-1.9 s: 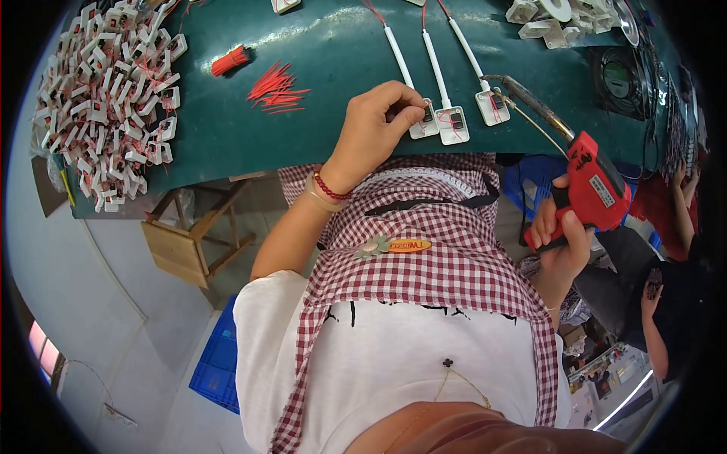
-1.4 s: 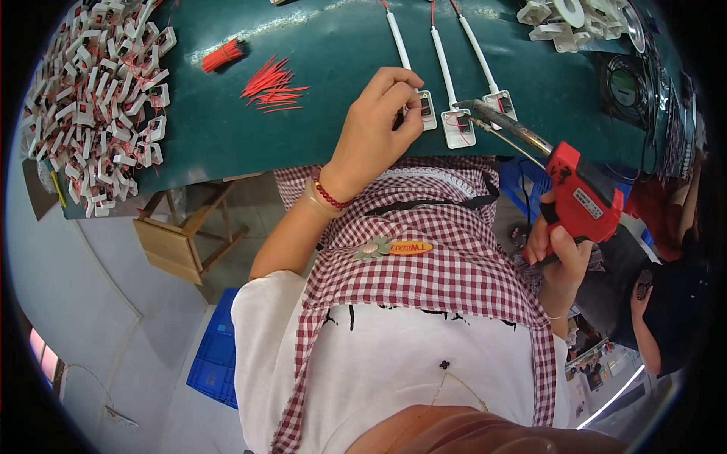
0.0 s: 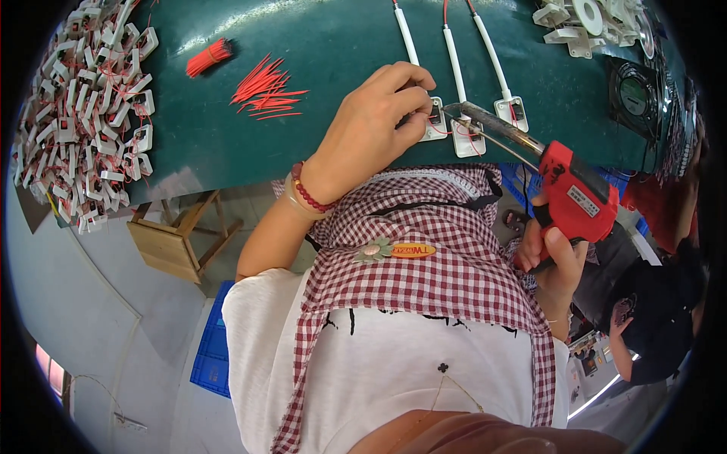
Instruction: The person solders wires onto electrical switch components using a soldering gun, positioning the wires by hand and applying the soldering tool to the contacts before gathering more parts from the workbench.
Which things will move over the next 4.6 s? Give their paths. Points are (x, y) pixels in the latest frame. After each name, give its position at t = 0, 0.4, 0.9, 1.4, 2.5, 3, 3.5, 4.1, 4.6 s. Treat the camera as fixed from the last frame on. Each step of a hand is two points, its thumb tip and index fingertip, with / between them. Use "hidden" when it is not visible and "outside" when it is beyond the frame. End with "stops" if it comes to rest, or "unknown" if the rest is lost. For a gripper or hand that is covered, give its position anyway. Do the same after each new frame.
red soldering gun: (567, 185) (560, 185) (560, 186) (564, 188) (562, 177) (588, 180) (596, 179) (600, 183) (603, 177)
white switch housing with tube and red wires: (431, 116) (431, 116) (432, 117) (431, 118) (421, 119) (413, 111) (410, 105) (416, 102) (388, 75)
left hand: (419, 113)/(418, 109) (419, 114)/(418, 110) (421, 113)/(420, 108) (420, 114)/(419, 109) (408, 117)/(408, 113) (400, 110)/(405, 108) (400, 101)/(402, 101) (405, 103)/(412, 94) (384, 106)/(402, 56)
right hand: (553, 226)/(538, 196) (549, 226)/(534, 197) (549, 227)/(534, 199) (552, 227)/(537, 195) (546, 220)/(538, 194) (571, 211)/(560, 186) (575, 208)/(567, 185) (580, 210)/(571, 185) (581, 201)/(571, 176)

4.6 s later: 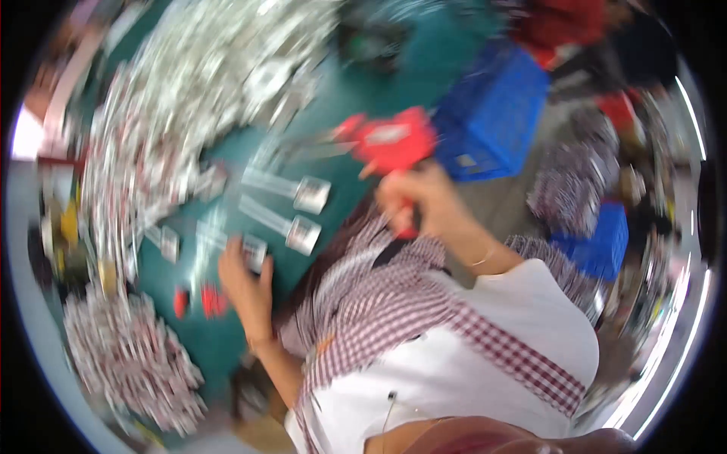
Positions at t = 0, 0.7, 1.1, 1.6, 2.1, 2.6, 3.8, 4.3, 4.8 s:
red soldering gun: (389, 138) (388, 119) (400, 107) (413, 106) (418, 118) (415, 144) (403, 184) stops
white switch housing with tube and red wires: (251, 251) (249, 265) stops
white switch housing with tube and red wires: (309, 194) (309, 194) (309, 194) (309, 214) (305, 216) (307, 217) (311, 217) (311, 217) hidden
left hand: (268, 265)/(240, 240) (307, 241)/(300, 236) (311, 213)/(307, 207) (309, 218)/(304, 212) (301, 209)/(296, 206) (301, 217)/(296, 214) (305, 217)/(302, 219) (305, 217)/(301, 218) unknown
right hand: (390, 181)/(373, 175) (403, 149)/(378, 146) (413, 141)/(388, 137) (426, 139)/(400, 135) (428, 155)/(407, 146) (424, 181)/(408, 167) (410, 226)/(411, 213) (409, 224)/(405, 206) (410, 225)/(405, 208)

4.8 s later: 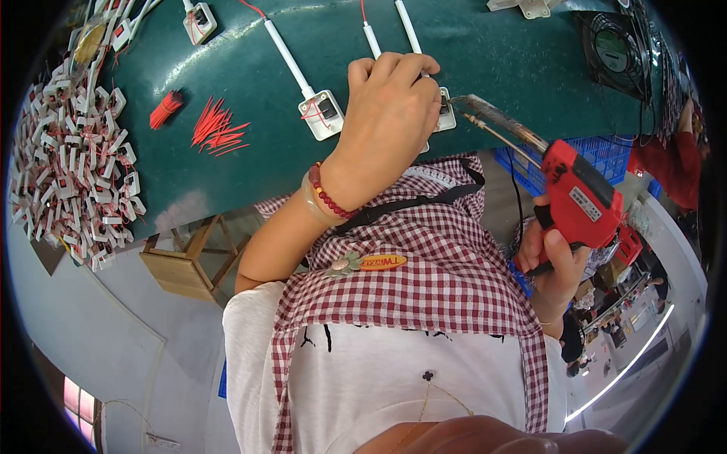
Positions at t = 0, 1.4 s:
red soldering gun: (574, 187) (604, 176)
right hand: (552, 230)/(541, 197) (587, 213)/(572, 177)

